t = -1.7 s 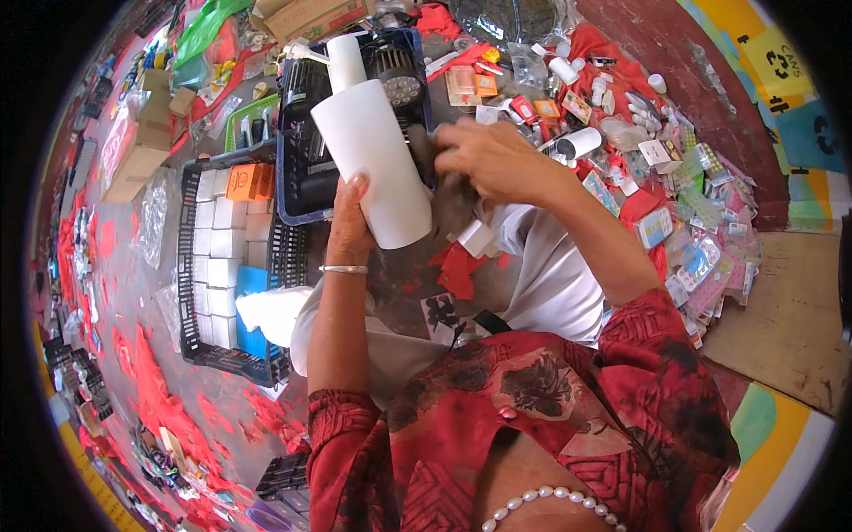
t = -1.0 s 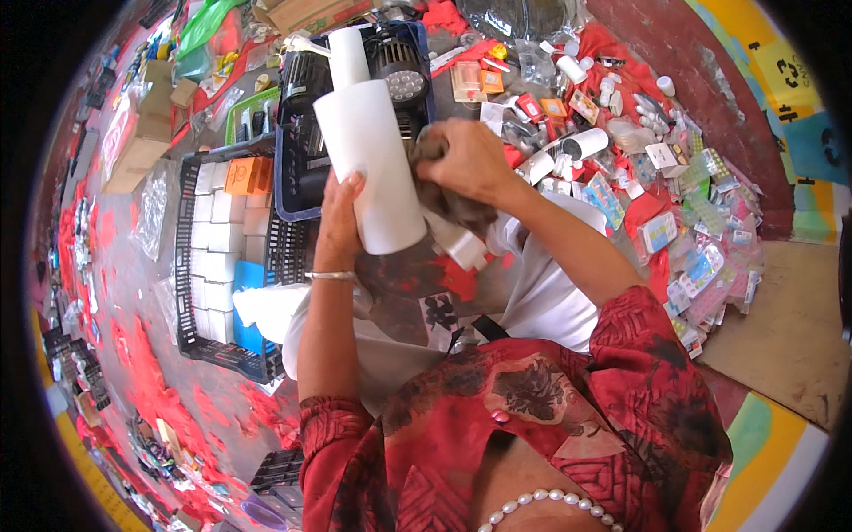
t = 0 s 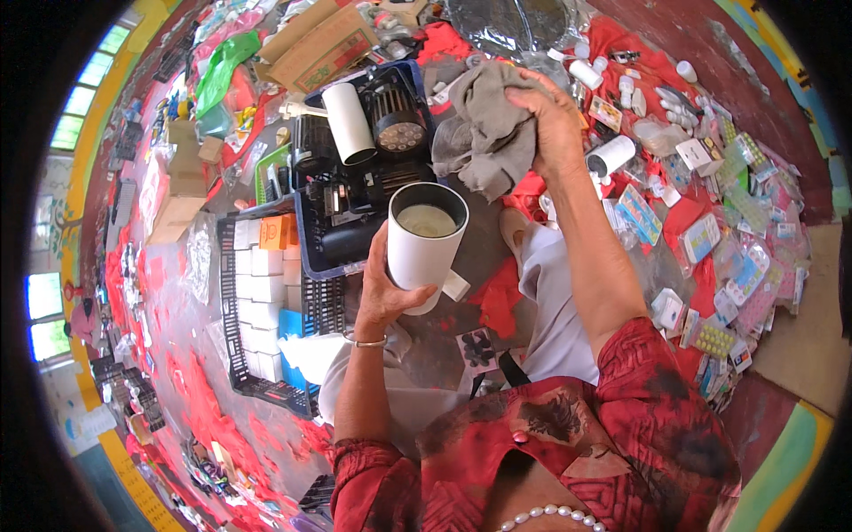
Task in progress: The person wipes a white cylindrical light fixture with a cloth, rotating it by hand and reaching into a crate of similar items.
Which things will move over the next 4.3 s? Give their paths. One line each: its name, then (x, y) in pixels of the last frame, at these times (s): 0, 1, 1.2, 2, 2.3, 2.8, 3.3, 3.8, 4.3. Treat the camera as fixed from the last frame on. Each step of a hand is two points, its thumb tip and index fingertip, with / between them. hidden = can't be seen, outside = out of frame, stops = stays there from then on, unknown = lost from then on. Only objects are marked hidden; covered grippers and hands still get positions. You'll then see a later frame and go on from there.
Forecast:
white cylindrical track light: (426, 246) (436, 244) (435, 241) (390, 228) (356, 245) (349, 241) (338, 241) (330, 241) (315, 250)
gray-brown cloth: (485, 130) (455, 205) (459, 201) (436, 183) (404, 219) (423, 242) (379, 223) (392, 233) (408, 278)
left hand: (430, 285)/(396, 221) (440, 284)/(415, 221) (437, 282)/(407, 213) (305, 240)/(375, 205) (304, 237)/(323, 213) (289, 241)/(298, 220) (291, 251)/(312, 225) (271, 255)/(285, 227) (256, 266)/(258, 225)
right hand: (510, 92)/(508, 72) (445, 250)/(450, 220) (446, 235)/(453, 216) (429, 264)/(436, 256) (419, 283)/(411, 274) (425, 248)/(398, 238) (408, 260)/(366, 217) (398, 240)/(383, 213) (404, 227)/(382, 227)

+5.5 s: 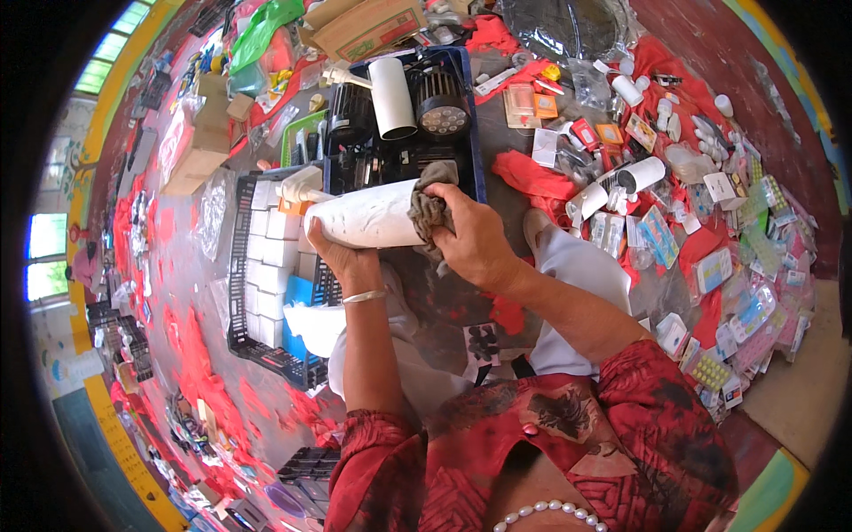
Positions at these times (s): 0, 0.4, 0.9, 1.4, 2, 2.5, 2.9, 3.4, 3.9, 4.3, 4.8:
white cylindrical track light: (366, 217) (348, 223) (352, 224) (357, 228) (372, 219) (373, 208) (436, 247) (387, 222) (401, 248) (437, 270) (411, 267)
gray-brown cloth: (431, 206) (441, 251) (462, 212) (457, 220) (489, 225) (385, 255) (419, 177) (412, 257) (455, 183) (391, 151) (488, 113)
left hand: (310, 220)/(327, 197) (299, 224)/(318, 196) (325, 220)/(341, 196) (310, 225)/(329, 199) (311, 212)/(316, 200) (363, 196)/(354, 198) (373, 200)/(394, 191) (355, 206)/(368, 198) (336, 208)/(364, 194) (383, 214)/(417, 203) (353, 215)/(413, 200)
right hand: (442, 223)/(433, 190) (457, 216)/(424, 207) (482, 177)/(449, 166) (479, 201)/(451, 171) (515, 166)/(481, 162) (412, 278)/(390, 207) (429, 173)/(430, 163) (437, 272)/(423, 231) (489, 189)/(488, 158) (431, 183)/(430, 143) (486, 122)/(510, 94)

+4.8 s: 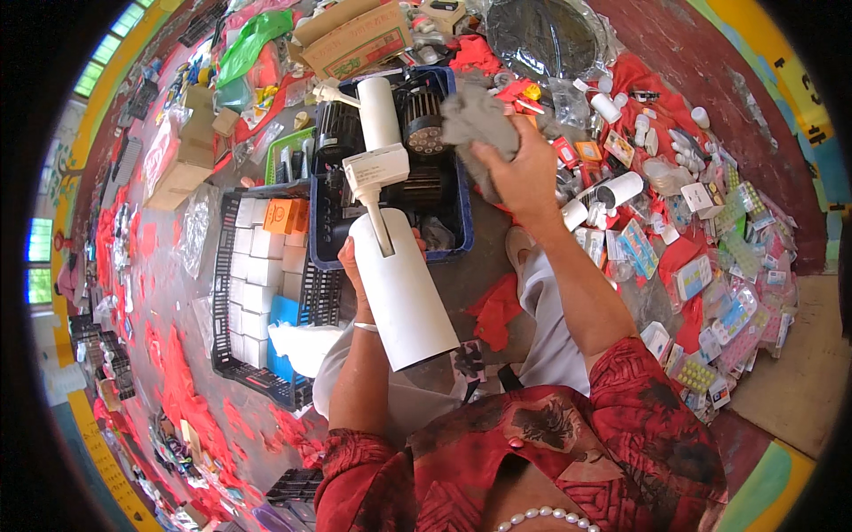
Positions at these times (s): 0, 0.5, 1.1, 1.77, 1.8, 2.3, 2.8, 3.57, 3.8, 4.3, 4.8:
white cylindrical track light: (401, 286) (376, 288) (412, 284) (405, 275) (409, 275) (423, 285) (409, 279) (403, 256) (415, 253) (428, 289) (458, 252)
gray-brown cloth: (477, 136) (462, 190) (467, 170) (461, 207) (473, 199) (420, 193) (423, 206) (448, 251) (458, 227) (390, 217) (416, 191)
left hand: (344, 235)/(402, 220) (325, 238)/(392, 220) (364, 238)/(374, 224) (414, 243)/(380, 233) (414, 244)/(381, 234) (397, 237)/(382, 236) (370, 240)/(364, 234) (422, 249)/(343, 203) (364, 249)/(347, 190) (393, 221)/(402, 200) (331, 227)/(358, 233)
right hand: (475, 144)/(498, 117) (446, 180)/(452, 161) (458, 156)/(474, 147) (473, 184)/(472, 163) (482, 168)/(485, 149) (467, 191)/(453, 166) (455, 211)/(434, 185) (413, 206)/(415, 194) (437, 183)/(436, 176) (429, 203)/(415, 205) (468, 158)/(444, 173)

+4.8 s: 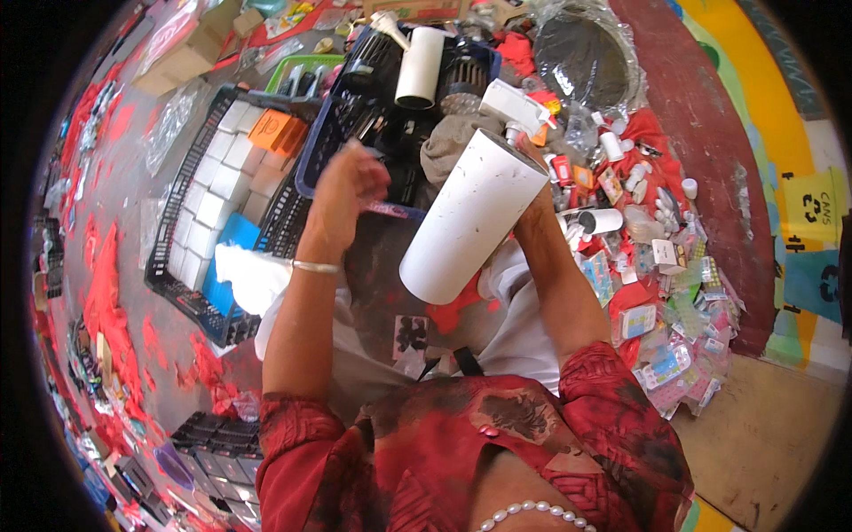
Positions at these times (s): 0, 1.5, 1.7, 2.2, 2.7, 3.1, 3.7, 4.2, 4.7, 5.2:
white cylindrical track light: (473, 217) (444, 182) (456, 193) (451, 197) (453, 182) (405, 152) (426, 176) (444, 183) (438, 194) (397, 173)
gray-brown cloth: (454, 144) (422, 177) (447, 148) (434, 186) (552, 128) (450, 139) (523, 169) (512, 197) (530, 174) (491, 166)
left hand: (353, 144)/(376, 162) (440, 202)/(439, 179) (458, 226)/(463, 199) (455, 229)/(438, 192) (424, 206)/(457, 208) (367, 163)/(414, 153) (410, 234)/(452, 197) (461, 248)/(456, 172) (459, 220)/(437, 157) (426, 202)/(391, 143)
right hand: (519, 133)/(488, 137) (435, 213)/(429, 183) (471, 149)/(480, 124) (435, 195)/(428, 178) (551, 119)/(553, 108) (429, 230)/(443, 207) (559, 123)/(514, 126) (480, 214)/(474, 152) (528, 162)/(499, 111) (492, 139)/(507, 122)

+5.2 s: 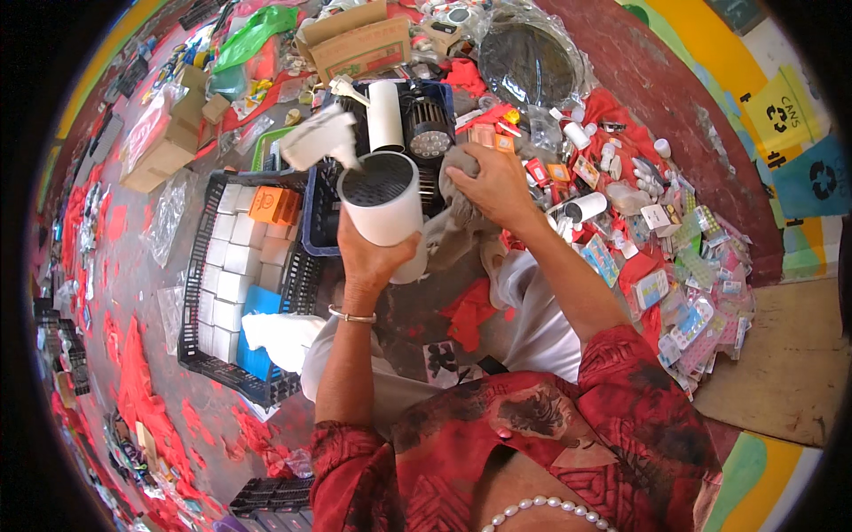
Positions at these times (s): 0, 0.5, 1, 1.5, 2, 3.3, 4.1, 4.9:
white cylindrical track light: (386, 215) (382, 214) (407, 227) (431, 241) (420, 236) (362, 207) (356, 206) (398, 224)
gray-brown cloth: (459, 189) (375, 196) (480, 147) (423, 167) (457, 109) (430, 218) (441, 220) (380, 158)
left hand: (415, 232)/(375, 193) (423, 229)/(377, 185) (422, 246)/(405, 200) (448, 260)/(422, 209) (435, 254)/(416, 206) (331, 200)/(347, 189) (302, 205)/(348, 168) (361, 207)/(395, 189)
right hand: (453, 167)/(462, 149) (367, 201)/(361, 175) (470, 108)/(467, 88) (435, 152)/(424, 124) (464, 54)/(472, 50) (440, 244)/(427, 235) (437, 229)/(423, 201) (378, 176)/(372, 140)

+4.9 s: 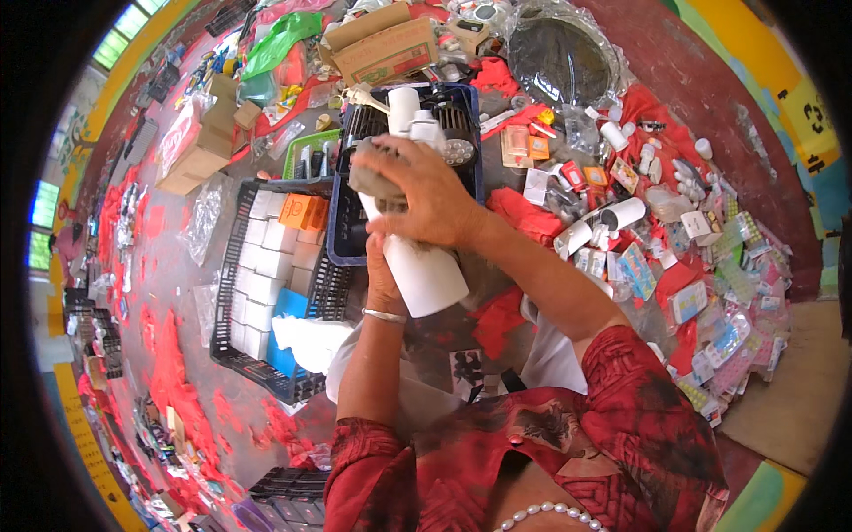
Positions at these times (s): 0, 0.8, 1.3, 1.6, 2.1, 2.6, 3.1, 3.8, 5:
white cylindrical track light: (410, 243) (367, 246) (394, 242) (342, 235) (362, 238) (397, 229) (391, 241) (375, 233) (383, 225)
gray-brown cloth: (378, 184) (327, 237) (384, 223) (407, 284) (438, 215) (416, 241) (421, 280) (431, 239) (496, 220)
left hand: (371, 227)/(409, 206) (315, 245)/(352, 200) (348, 225)/(385, 197) (296, 235)/(338, 198) (321, 227)/(369, 195) (359, 215)/(405, 205) (348, 235)/(401, 211) (341, 225)/(380, 201) (331, 217)/(375, 182)
right hand: (378, 202)/(367, 166) (339, 240)/(312, 217) (350, 210)/(326, 186) (406, 327)/(375, 332) (442, 215)/(432, 172) (413, 255)/(403, 230) (434, 279)/(414, 268) (443, 258)/(423, 244) (449, 256)/(437, 235)

